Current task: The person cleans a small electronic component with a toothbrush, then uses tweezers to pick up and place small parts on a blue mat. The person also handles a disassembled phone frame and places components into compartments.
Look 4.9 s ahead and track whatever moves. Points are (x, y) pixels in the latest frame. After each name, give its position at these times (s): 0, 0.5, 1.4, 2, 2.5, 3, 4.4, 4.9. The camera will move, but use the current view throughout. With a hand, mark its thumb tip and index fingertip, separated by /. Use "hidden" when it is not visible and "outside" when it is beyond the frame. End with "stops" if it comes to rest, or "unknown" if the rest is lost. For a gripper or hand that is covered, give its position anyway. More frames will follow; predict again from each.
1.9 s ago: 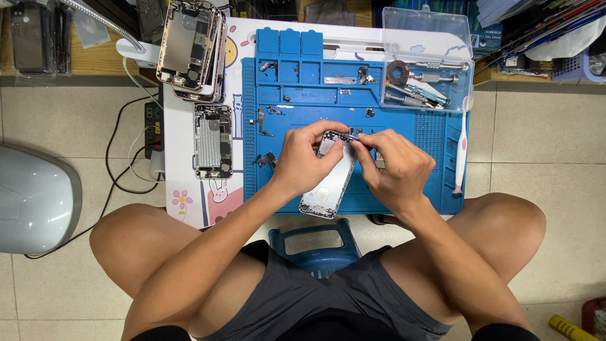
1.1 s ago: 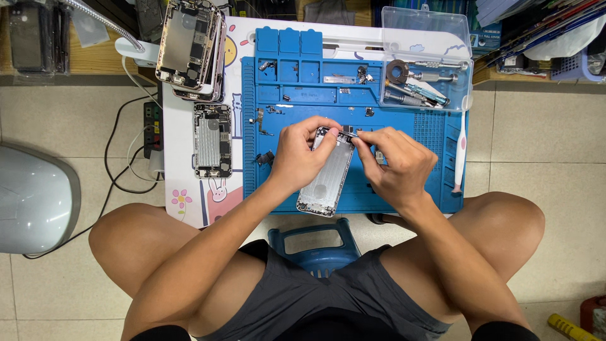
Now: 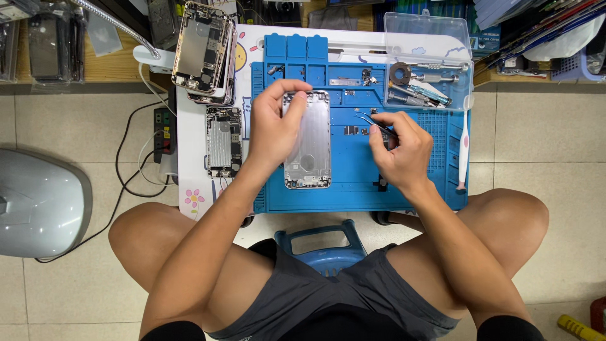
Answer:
silver phone back housing: (307, 139) (268, 117) (253, 112) (305, 149) (333, 168) (338, 168) (344, 177) (343, 179)
curved metal tweezers: (378, 126) (359, 122) (318, 95) (370, 104) (375, 132) (395, 132) (362, 147) (360, 153)
left hand: (300, 98)/(312, 89) (250, 66)/(254, 60) (236, 58)/(236, 55) (302, 114)/(321, 112) (342, 119)/(358, 138) (354, 131)/(359, 142) (345, 145)/(357, 134) (341, 140)/(354, 140)
right hand: (376, 124)/(373, 120) (354, 122)/(352, 117) (319, 94)/(318, 90) (360, 99)/(354, 97) (370, 127)/(364, 124) (371, 131)/(373, 121) (356, 142)/(357, 139) (353, 142)/(353, 140)

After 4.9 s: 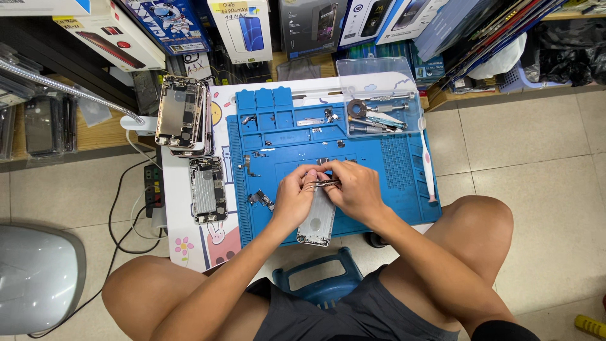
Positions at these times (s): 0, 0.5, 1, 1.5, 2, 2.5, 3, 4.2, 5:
silver phone back housing: (318, 208) (314, 210) (307, 200) (308, 201) (307, 203) (309, 202) (309, 201) (310, 203) (314, 205)
curved metal tweezers: (329, 183) (328, 182) (338, 163) (328, 168) (326, 169) (325, 168) (324, 169) (331, 170) (331, 172)
left hand: (311, 173)/(323, 172) (311, 172)/(323, 171) (300, 165)/(314, 161) (301, 166)/(314, 162) (301, 166)/(314, 163) (304, 172)/(316, 163) (305, 169)/(316, 162) (306, 176)/(317, 162) (307, 181)/(317, 167)
right hand: (321, 174)/(321, 172) (320, 175)/(319, 172) (334, 160)/(331, 158) (328, 166)/(323, 165) (327, 167)/(324, 168) stops

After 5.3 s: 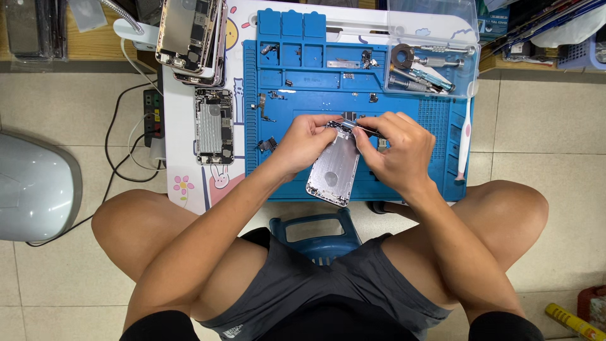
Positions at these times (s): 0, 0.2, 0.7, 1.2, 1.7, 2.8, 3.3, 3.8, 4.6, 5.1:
silver phone back housing: (334, 164) (334, 164) (323, 157) (340, 137) (339, 146) stops
curved metal tweezers: (365, 129) (365, 129) (387, 121) (401, 127) (424, 117) (432, 130) (424, 133) (420, 128) (424, 129) (427, 129)
black flex cable component: (267, 145) (267, 145) (267, 145) (267, 145) (267, 145) (267, 145) (267, 145) (276, 152) (286, 159) (367, 144)
left hand: (333, 135)/(344, 120) (333, 136)/(344, 120) (329, 127)/(335, 101) (361, 158)/(340, 102) (333, 168)/(345, 127) (330, 169)/(343, 129) (333, 173)/(343, 128) (276, 156)/(278, 137) (278, 161)/(276, 159) (356, 141)/(368, 141)
right hand: (357, 126)/(358, 126) (358, 125)/(357, 127) (374, 123)/(374, 141) (381, 130)/(381, 146) (432, 119)/(412, 127) (434, 137)/(437, 134) (426, 144)/(432, 143) (420, 135)/(426, 139) (392, 138)/(398, 142) (375, 148)/(370, 141)

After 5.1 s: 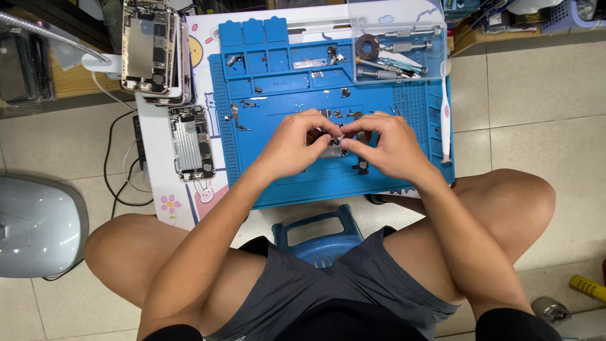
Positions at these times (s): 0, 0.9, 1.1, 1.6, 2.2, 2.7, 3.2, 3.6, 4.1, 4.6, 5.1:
left hand: (327, 136)/(338, 135) (339, 137)/(342, 126) (338, 137)/(341, 127) (338, 138)/(342, 128) (339, 139)/(342, 128) (338, 138)/(341, 130) (338, 138)/(341, 128) (335, 152)/(343, 126) stops
right hand: (346, 140)/(340, 135) (360, 144)/(356, 142) (358, 144)/(355, 143) (354, 145)/(349, 145) (353, 146)/(350, 144) (354, 145)/(352, 144) (352, 148)/(351, 145) stops

